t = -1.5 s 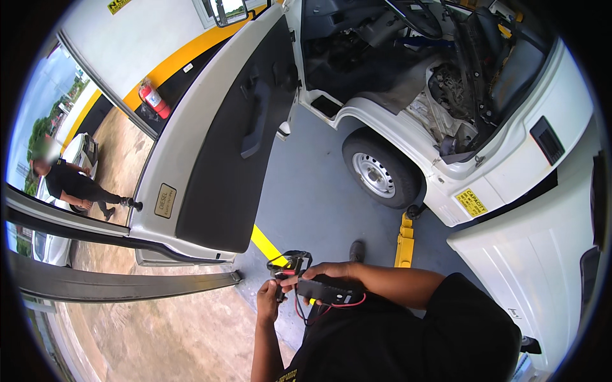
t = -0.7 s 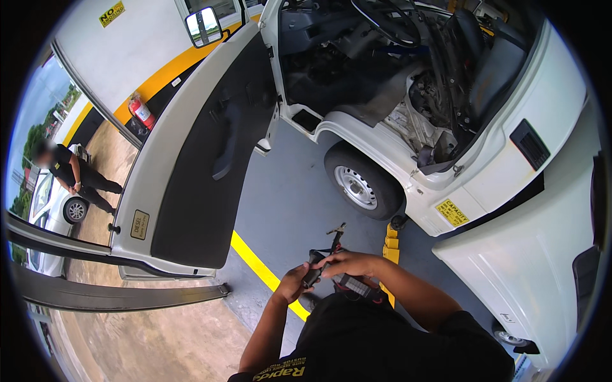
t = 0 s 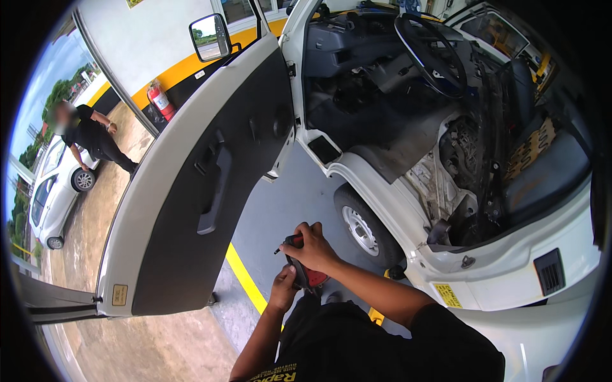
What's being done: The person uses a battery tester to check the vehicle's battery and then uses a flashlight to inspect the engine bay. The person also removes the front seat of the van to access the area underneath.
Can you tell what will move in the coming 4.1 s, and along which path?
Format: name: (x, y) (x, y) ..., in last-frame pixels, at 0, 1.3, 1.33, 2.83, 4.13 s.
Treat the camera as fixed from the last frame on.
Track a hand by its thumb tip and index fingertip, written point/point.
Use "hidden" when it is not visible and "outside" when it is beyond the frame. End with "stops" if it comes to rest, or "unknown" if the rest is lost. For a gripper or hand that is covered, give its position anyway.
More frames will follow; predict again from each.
red battery tester with clamp leads: (308, 268) (299, 178) (297, 179) (287, 180) (282, 174)
black flashlight with strap: (294, 248) (309, 159) (306, 160) (297, 169) (290, 160)
small grey plastic cover: hidden (324, 18) (326, 13) (327, 49) (343, 5)
left hand: (292, 268)/(300, 266) (294, 176)/(298, 176) (292, 177)/(296, 177) (282, 177)/(285, 180) (278, 174)/(279, 173)
right hand: (282, 256)/(297, 237) (323, 26)/(330, 16) (324, 20)/(334, 10) (337, 64)/(338, 33) (337, 13)/(344, 5)

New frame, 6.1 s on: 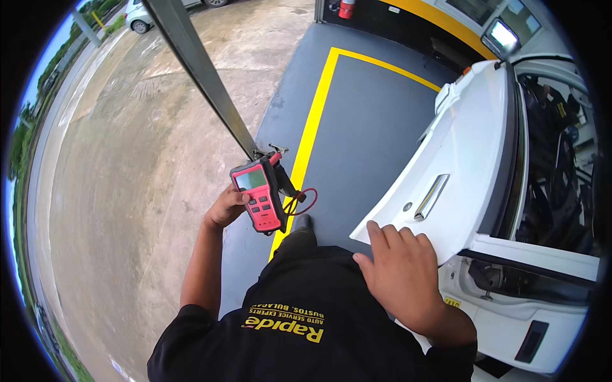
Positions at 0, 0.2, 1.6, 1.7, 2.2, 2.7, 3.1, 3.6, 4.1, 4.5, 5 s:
red battery tester with clamp leads: (258, 196) (277, 181) (351, 15) (364, 14) (436, 20) (446, 36) (499, 61) (534, 91) (559, 114) (561, 123) (561, 124)
black flashlight with strap: (283, 180) (315, 174) (430, 59) (437, 77) (457, 74) (511, 80) (516, 105) (541, 133) (552, 151) (559, 166) (567, 144)
white van driver door: (464, 167) (486, 210) (505, 146) (505, 146) (505, 146) hidden hidden hidden hidden hidden hidden
left hand: (250, 197)/(264, 181) (266, 178)/(294, 164) (348, 10)/(354, 23) (362, 7)/(364, 17) (435, 20)/(434, 23) (447, 38)/(445, 39) (498, 61)/(496, 63) (532, 90)/(531, 91) (558, 114)/(557, 115) (561, 124)/(559, 124) (559, 122)/(560, 122)
right hand: (364, 251)/(378, 228) (410, 285)/(430, 265) (437, 59)/(437, 68) (441, 72)/(444, 84) (462, 74)/(461, 82) (516, 82)/(514, 86) (519, 107)/(517, 107) (544, 136)/(541, 136) (555, 153)/(553, 153) (562, 168)/(560, 168) (570, 145)/(568, 146)

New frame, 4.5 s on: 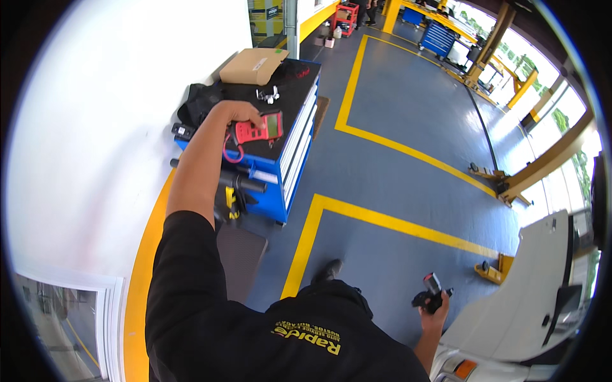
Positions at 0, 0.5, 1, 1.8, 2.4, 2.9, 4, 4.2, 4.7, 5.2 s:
red battery tester with clamp leads: (259, 127) (257, 109) (257, 106) hidden hidden hidden hidden hidden hidden hidden
black flashlight with strap: (433, 291) (326, 85) (279, 82) hidden hidden hidden hidden hidden hidden hidden
white van passenger door: (526, 286) (526, 286) (526, 286) (526, 286) (526, 286) (529, 290) (428, 273) stops
left hand: (263, 129)/(258, 128) (249, 112)/(246, 103) (305, 100)/(301, 100) (399, 101)/(396, 103) (537, 171)/(537, 175) (561, 217)/(556, 221) (558, 227)/(555, 228) (559, 251)/(556, 254) (552, 293)/(549, 296) (516, 363)/(515, 366)
right hand: (447, 291)/(439, 291) (333, 76)/(331, 84) (289, 80)/(289, 79) (536, 179)/(536, 184) (548, 237)/(548, 244) (547, 230)/(544, 232) (504, 228)/(499, 230) (518, 255)/(515, 257) (515, 330)/(511, 333) outside

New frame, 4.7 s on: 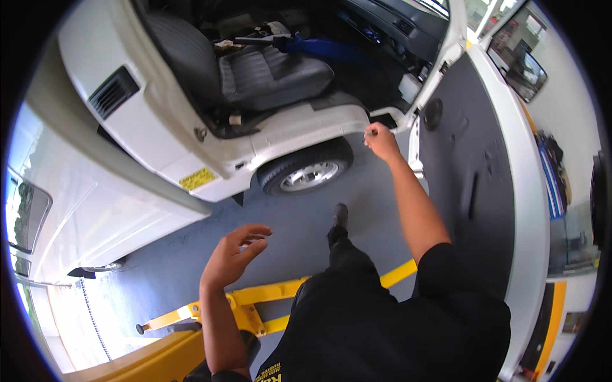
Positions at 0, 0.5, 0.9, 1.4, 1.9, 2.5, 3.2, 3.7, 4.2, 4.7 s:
folded blue umbrella: (320, 48) (320, 48) (308, 50) (305, 24) (341, 57) (343, 54) (333, 44) stops
left hand: (264, 243)/(267, 231) (276, 88)/(271, 86) (278, 95)/(271, 94) (279, 93)/(273, 91) (282, 94)/(277, 91) (275, 96)/(270, 93) (280, 93)/(276, 87) (277, 97)/(272, 89) (280, 85)/(275, 86) (282, 87)/(277, 89)
right hand: (365, 134)/(366, 131) (340, 68)/(345, 57) (338, 56)/(339, 48) (328, 47)/(331, 48) (358, 81)/(364, 84) (355, 76)/(360, 73) (339, 96)/(334, 94) (337, 88)/(334, 88) (297, 51)/(305, 51) (309, 40)/(313, 44)

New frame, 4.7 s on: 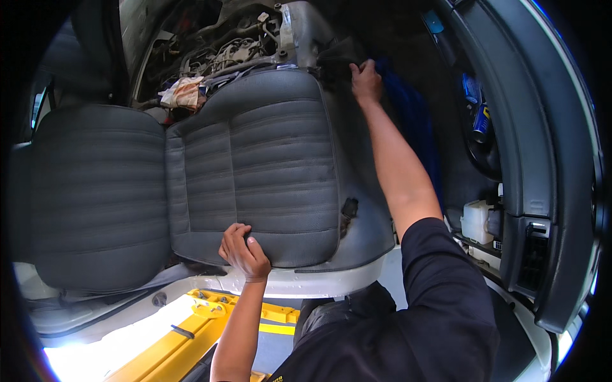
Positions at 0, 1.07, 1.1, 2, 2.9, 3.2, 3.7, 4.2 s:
left hand: (252, 237)/(248, 228) (261, 242)/(256, 231) (260, 241)/(256, 230) (258, 239)/(254, 229) (258, 242)/(254, 231) (261, 244)/(257, 233) (301, 64)/(287, 49) (301, 81)/(295, 65)
right hand: (353, 63)/(361, 69) (333, 67)/(336, 75) (332, 67)/(333, 75) (330, 77)/(326, 62) (329, 78)/(330, 65) (331, 75)/(333, 66) (323, 81)/(319, 63) (328, 79)/(326, 66)

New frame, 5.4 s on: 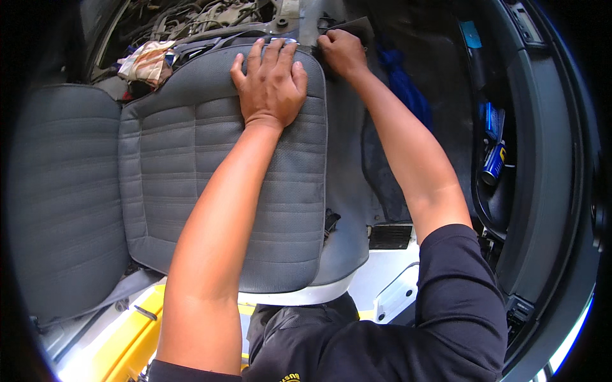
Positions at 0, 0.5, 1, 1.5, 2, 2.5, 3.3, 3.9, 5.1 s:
grey van passenger seat: (227, 167) (227, 167) (227, 167) (227, 167) (205, 188) (221, 184) (213, 190) (236, 184) (236, 184)
left hand: (295, 63)/(293, 42) (297, 65)/(297, 44) (296, 63)/(294, 42) (297, 64)/(294, 44) (283, 76)/(282, 61) (221, 305)/(225, 296) (174, 251)/(196, 246) (228, 267)/(231, 266) (321, 202)/(328, 194)
right hand: (319, 35)/(323, 41) (327, 35)/(327, 46) (325, 25)/(315, 32) (356, 71)/(358, 68) (324, 197)/(287, 196) (344, 190)/(314, 172) (352, 198)/(329, 193) (255, 303)/(262, 275) (281, 259)/(280, 252)

